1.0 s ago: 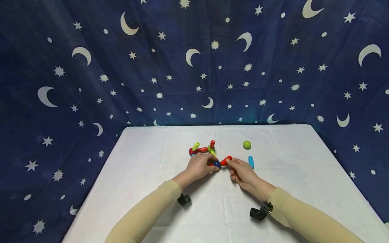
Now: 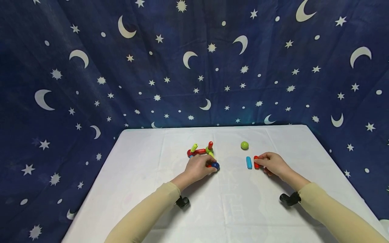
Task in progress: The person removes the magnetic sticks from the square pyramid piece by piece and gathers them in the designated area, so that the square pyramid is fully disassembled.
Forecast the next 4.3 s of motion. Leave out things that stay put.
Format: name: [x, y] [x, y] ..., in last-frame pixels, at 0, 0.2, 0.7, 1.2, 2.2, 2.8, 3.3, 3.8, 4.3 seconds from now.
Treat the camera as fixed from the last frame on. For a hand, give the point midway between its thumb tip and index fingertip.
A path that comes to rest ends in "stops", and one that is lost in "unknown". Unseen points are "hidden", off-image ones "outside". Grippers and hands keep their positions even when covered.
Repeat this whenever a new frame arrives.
red magnetic stick: [210, 145] [210, 145] [210, 145] [210, 145] [215, 154] [214, 159] stops
yellow-green magnetic stick: [194, 148] [194, 148] [194, 148] [194, 148] [198, 149] [203, 146] stops
red magnetic ball: [190, 153] [190, 153] [190, 153] [190, 153] [194, 153] [203, 149] stops
magnetic stick-and-ball pyramid base: [203, 157] [203, 157] [203, 157] [203, 157] [204, 163] [198, 159] [195, 158] stops
left hand: [217, 167] [217, 167] [217, 167] [218, 167] [214, 177] [197, 172] [209, 164] stops
right hand: [259, 161] [258, 161] [258, 161] [259, 161] [228, 152] [213, 160] [216, 159] stops

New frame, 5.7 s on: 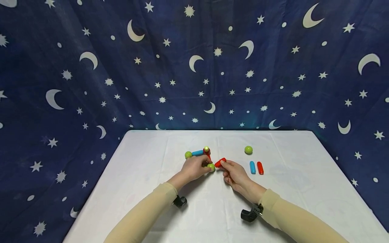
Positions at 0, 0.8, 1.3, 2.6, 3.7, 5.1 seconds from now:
red magnetic stick: [220, 163] [267, 153] [270, 167] [268, 168] hidden [267, 168]
yellow-green magnetic stick: [207, 149] [207, 149] [207, 149] [207, 149] [213, 157] [223, 159]
red magnetic ball: [207, 152] [207, 152] [207, 152] [207, 152] [216, 160] [216, 166]
light blue magnetic stick: [198, 153] [198, 153] [198, 153] [198, 153] [205, 157] [209, 161]
magnetic stick-and-ball pyramid base: [199, 160] [199, 160] [199, 160] [200, 160] [204, 165] [201, 168]
left hand: [213, 168] [214, 168] [213, 168] [214, 168] [212, 178] [217, 165]
right hand: [222, 162] [270, 151] [272, 166] [270, 166] [244, 156] [225, 160]

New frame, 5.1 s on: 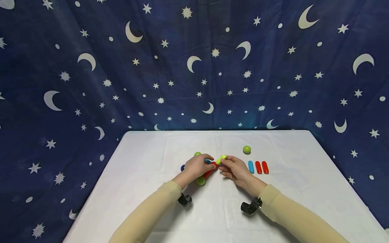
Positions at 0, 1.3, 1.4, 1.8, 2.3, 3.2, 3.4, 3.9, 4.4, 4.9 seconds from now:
yellow-green magnetic stick: [221, 159] [221, 160] [221, 160] [221, 160] [222, 160] [260, 145] [271, 148] [272, 166] stops
right hand: [224, 159] [224, 160] [224, 160] [224, 160] [224, 160] [263, 144] [275, 147] [276, 165] stops

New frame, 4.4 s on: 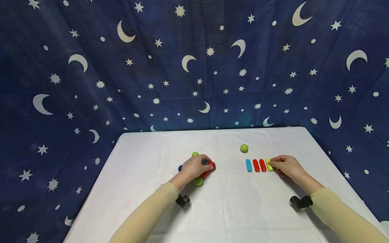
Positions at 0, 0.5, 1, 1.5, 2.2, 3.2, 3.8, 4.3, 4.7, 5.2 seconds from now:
red magnetic ball: [212, 165] [212, 166] [212, 165] [215, 170] [214, 173] [216, 171] [216, 171] [220, 169] [223, 167] [223, 166]
light blue magnetic stick: [205, 162] [205, 162] [206, 162] [208, 163] [211, 164] [212, 163] stops
left hand: [213, 166] [213, 166] [213, 166] [215, 170] [210, 176] [212, 176] [212, 176] [210, 178] [209, 181] [216, 165]
right hand: [272, 164] [273, 164] [277, 157] [242, 158] [216, 176] [217, 174] [218, 174] [221, 170] [224, 168] [224, 168]

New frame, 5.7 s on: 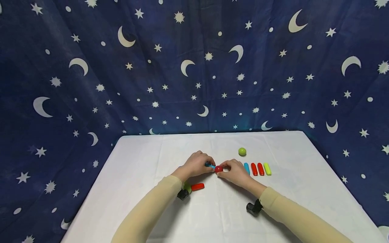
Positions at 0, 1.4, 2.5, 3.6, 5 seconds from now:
red magnetic ball: [219, 169] [217, 168] [252, 147] [252, 151] [253, 151]
right hand: [220, 172] [219, 171] [254, 149] [255, 153] [255, 152]

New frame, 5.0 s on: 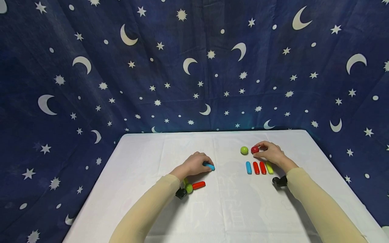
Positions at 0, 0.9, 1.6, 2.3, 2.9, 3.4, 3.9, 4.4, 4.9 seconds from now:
left hand: [213, 169] [214, 169] [214, 169] [214, 169] [212, 167] [202, 163] stops
right hand: [257, 151] [257, 151] [257, 151] [257, 151] [260, 141] [227, 153] [213, 166] stops

